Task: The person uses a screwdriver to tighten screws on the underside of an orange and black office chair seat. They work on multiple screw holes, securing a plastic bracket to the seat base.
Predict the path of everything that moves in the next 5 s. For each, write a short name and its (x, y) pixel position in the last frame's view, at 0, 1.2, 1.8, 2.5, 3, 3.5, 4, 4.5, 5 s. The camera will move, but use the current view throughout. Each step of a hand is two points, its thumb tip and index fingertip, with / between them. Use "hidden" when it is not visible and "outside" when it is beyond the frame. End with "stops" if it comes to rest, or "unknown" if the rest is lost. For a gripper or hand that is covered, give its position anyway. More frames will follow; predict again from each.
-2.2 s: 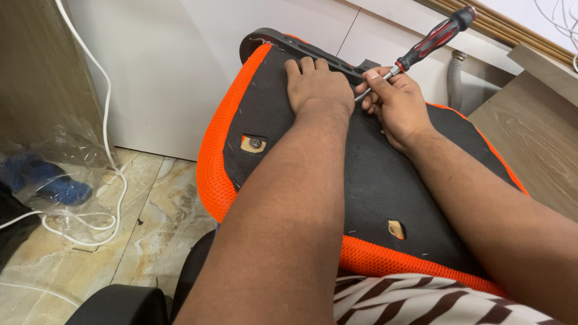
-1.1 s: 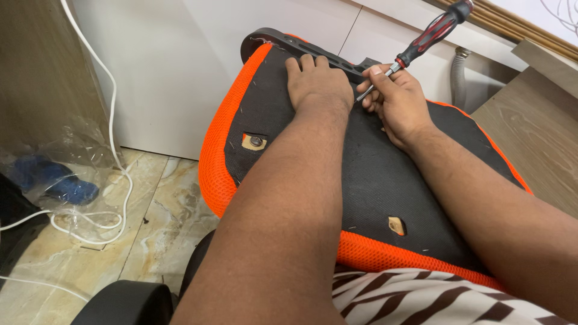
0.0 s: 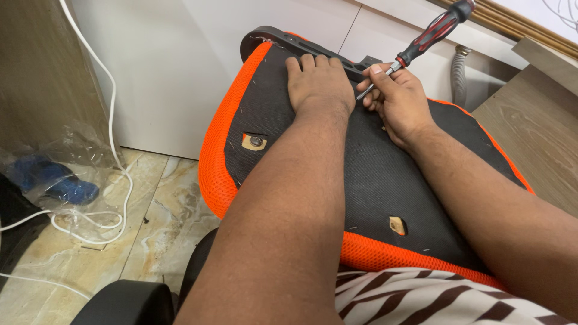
red and black screwdriver: (413, 51) (412, 51) (412, 51) (412, 51) (411, 51) (413, 54) (403, 47) (376, 24) (361, 15)
left hand: (340, 89)/(329, 73) (340, 93)/(330, 85) (340, 95)/(332, 90) (341, 87)/(330, 72) (342, 91)/(331, 84) (337, 90)/(328, 87) (341, 92)/(331, 84) (341, 93)/(335, 87) (339, 91)/(333, 83)
right hand: (377, 67)/(367, 75) (374, 67)/(364, 77) (374, 67)/(364, 77) (373, 67)/(364, 78) (372, 68)/(363, 78) (382, 60)/(372, 73) (370, 57)/(357, 64) (352, 49)/(350, 54) (341, 53)/(342, 52)

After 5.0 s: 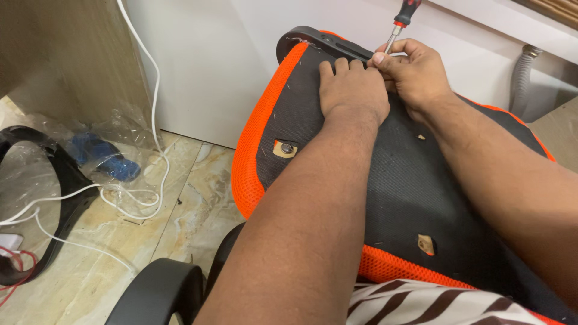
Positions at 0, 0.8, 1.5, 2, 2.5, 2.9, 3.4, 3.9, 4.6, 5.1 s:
red and black screwdriver: (405, 14) (413, 24) (407, 22) (416, 23) (415, 22) (416, 23) (421, 22) (423, 24) (425, 27) (421, 28)
right hand: (379, 55)/(380, 54) (391, 56)/(388, 43) (384, 57)/(384, 53) (388, 59)/(390, 44) (391, 58)/(390, 46) (389, 56)/(388, 49) (390, 58)/(391, 45) (392, 58)/(388, 49) (391, 59)/(389, 54) (390, 59)/(387, 56)

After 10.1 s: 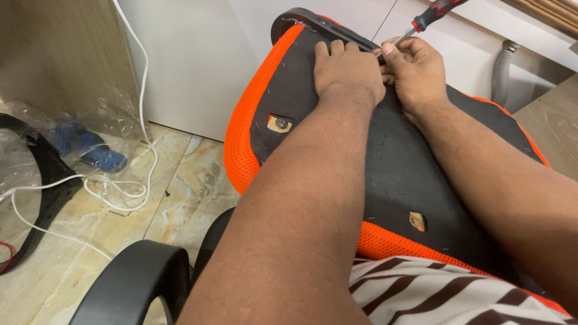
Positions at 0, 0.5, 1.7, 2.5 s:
red and black screwdriver: (424, 21) (424, 23) (429, 30) (431, 32)

